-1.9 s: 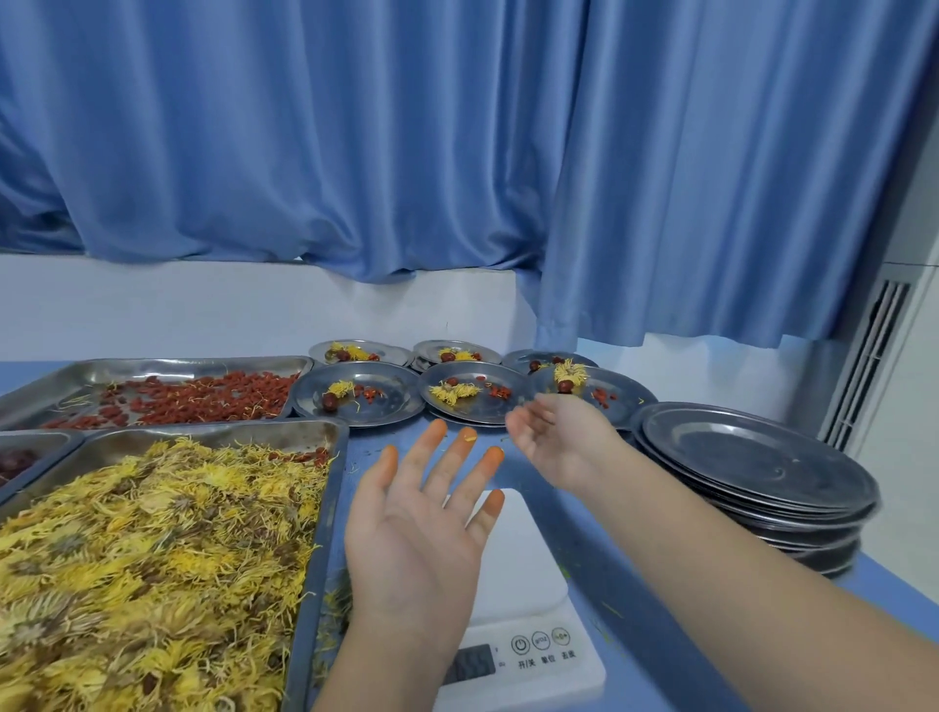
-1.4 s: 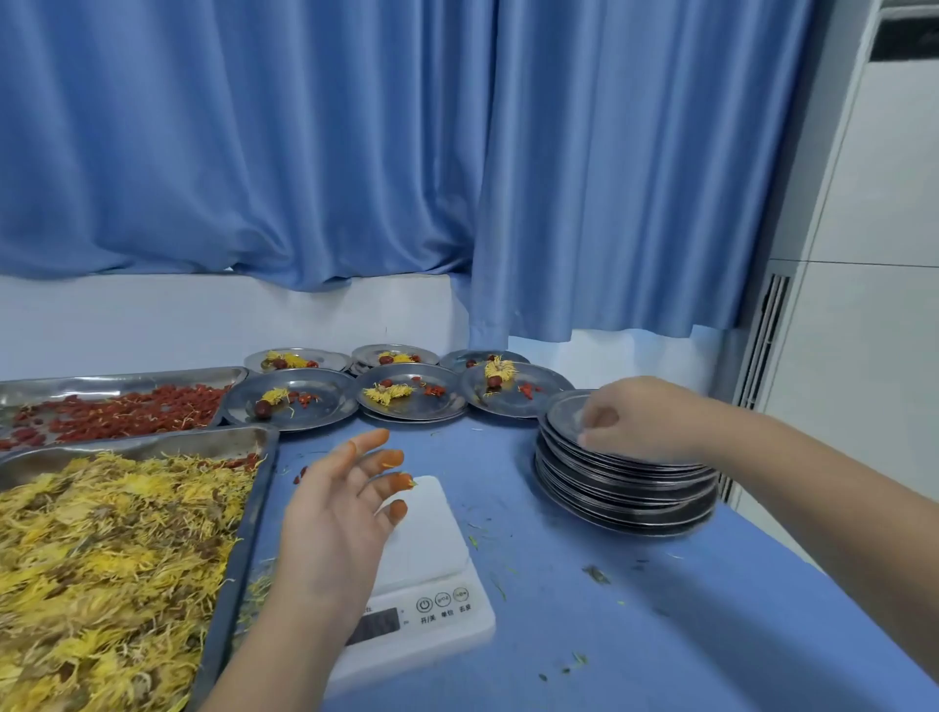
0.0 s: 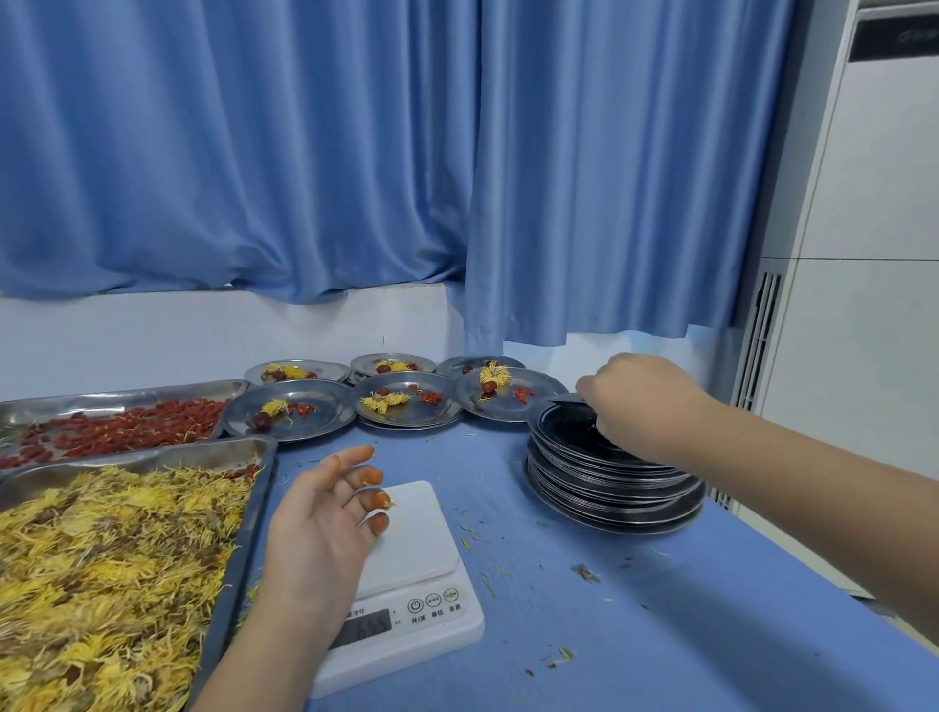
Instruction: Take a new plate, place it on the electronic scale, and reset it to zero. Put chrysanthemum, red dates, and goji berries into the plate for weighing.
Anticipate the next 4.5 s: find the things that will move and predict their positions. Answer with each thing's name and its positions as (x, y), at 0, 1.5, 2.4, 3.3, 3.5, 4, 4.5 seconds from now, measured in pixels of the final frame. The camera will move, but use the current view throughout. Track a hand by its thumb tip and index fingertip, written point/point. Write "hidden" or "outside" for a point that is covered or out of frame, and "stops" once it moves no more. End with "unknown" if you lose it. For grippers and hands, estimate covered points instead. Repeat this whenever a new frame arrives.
round steel plate: (613, 407) (384, 514) stops
left hand: (342, 456)/(378, 452) (199, 476)/(215, 461) (226, 470)/(246, 455) (290, 444)/(313, 434) (340, 460)/(350, 448) outside/(29, 563) (9, 558)/(64, 501)
right hand: (604, 399)/(594, 401) (455, 579)/(468, 588) (442, 633)/(455, 586) (453, 486)/(503, 520) (442, 496)/(496, 523) (410, 527)/(472, 544) (415, 524)/(478, 543)

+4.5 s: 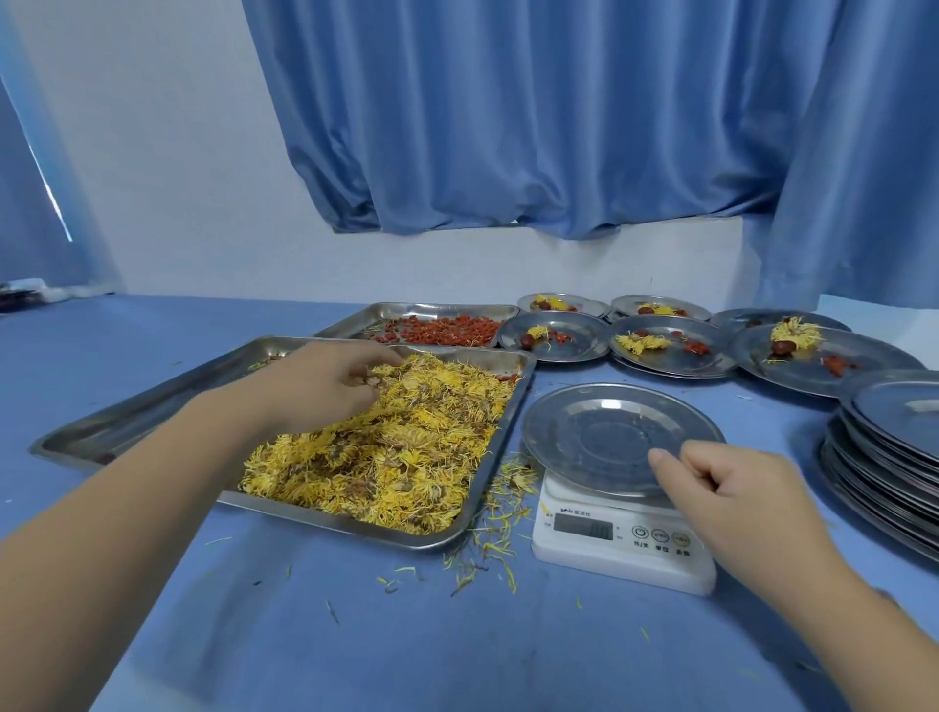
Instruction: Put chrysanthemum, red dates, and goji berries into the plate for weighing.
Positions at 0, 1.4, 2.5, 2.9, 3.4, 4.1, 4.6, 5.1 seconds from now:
bunch of yellow chrysanthemums: hidden (409, 425) (529, 401) (607, 447) (594, 439) stops
left hand: (381, 388)/(406, 362) (426, 434)/(414, 423) (514, 381)/(516, 395) (622, 420)/(612, 418) (592, 381)/(601, 384) (299, 349)/(308, 355) (260, 410)/(284, 391) (280, 389)/(288, 380)
right hand: (654, 457)/(725, 498) (654, 456)/(727, 500) (679, 434)/(747, 489) (691, 424)/(753, 482) (666, 440)/(739, 490) (457, 462)/(489, 493) (460, 460)/(479, 485) (467, 455)/(499, 491)

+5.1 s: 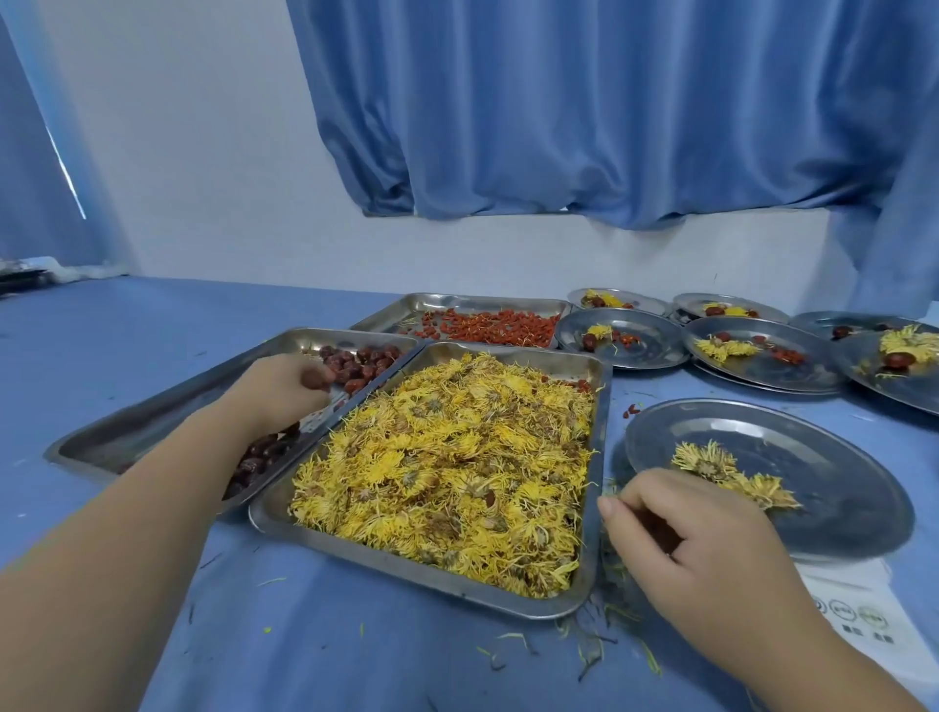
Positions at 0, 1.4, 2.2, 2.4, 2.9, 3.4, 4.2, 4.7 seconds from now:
dried red date: (315, 377) (712, 439) stops
left hand: (328, 393)/(335, 382) (659, 340)/(683, 330) (506, 318)/(509, 318) (494, 339)/(503, 333) (492, 338)/(505, 350) (495, 331)/(507, 334) (498, 344)/(513, 353) (496, 326)/(506, 326)
right hand: (601, 501)/(644, 550) (843, 311)/(857, 345) (726, 323)/(726, 344) (740, 322)/(738, 341) (731, 329)/(731, 350) (742, 321)/(742, 343) stops

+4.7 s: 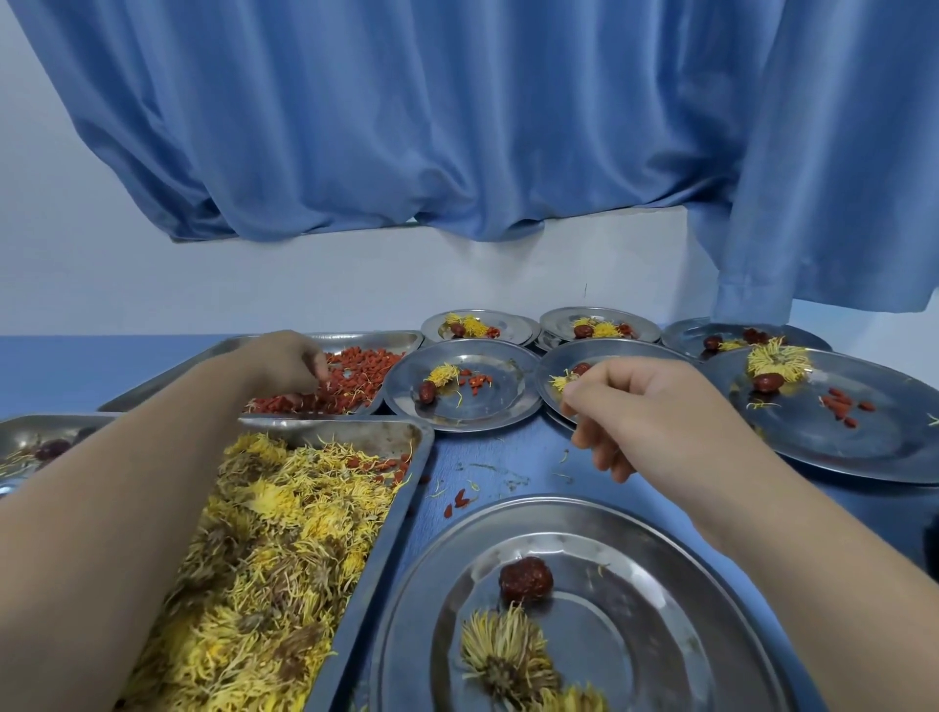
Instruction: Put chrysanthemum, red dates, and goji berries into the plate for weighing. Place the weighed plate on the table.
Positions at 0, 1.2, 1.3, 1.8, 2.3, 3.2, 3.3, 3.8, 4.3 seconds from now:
bunch of yellow chrysanthemums: (521, 669) (521, 669) (521, 669) (521, 669) (521, 669) (521, 669) (521, 669) (521, 669) (538, 649)
pinch of red goji berries: (317, 374) (545, 494) (580, 543) (599, 607) (599, 622) stops
left hand: (301, 384)/(315, 383) (557, 539)/(594, 523) (574, 573)/(624, 557) (608, 567)/(669, 570) (641, 552)/(609, 571) (641, 605)/(673, 611) (643, 592)/(676, 563) (385, 533)/(402, 508) (383, 556)/(396, 521)
right hand: (565, 384)/(563, 418) (596, 340)/(590, 364) (608, 329)/(605, 353) (735, 283)/(730, 339) outside outside outside (786, 687)/outside outside

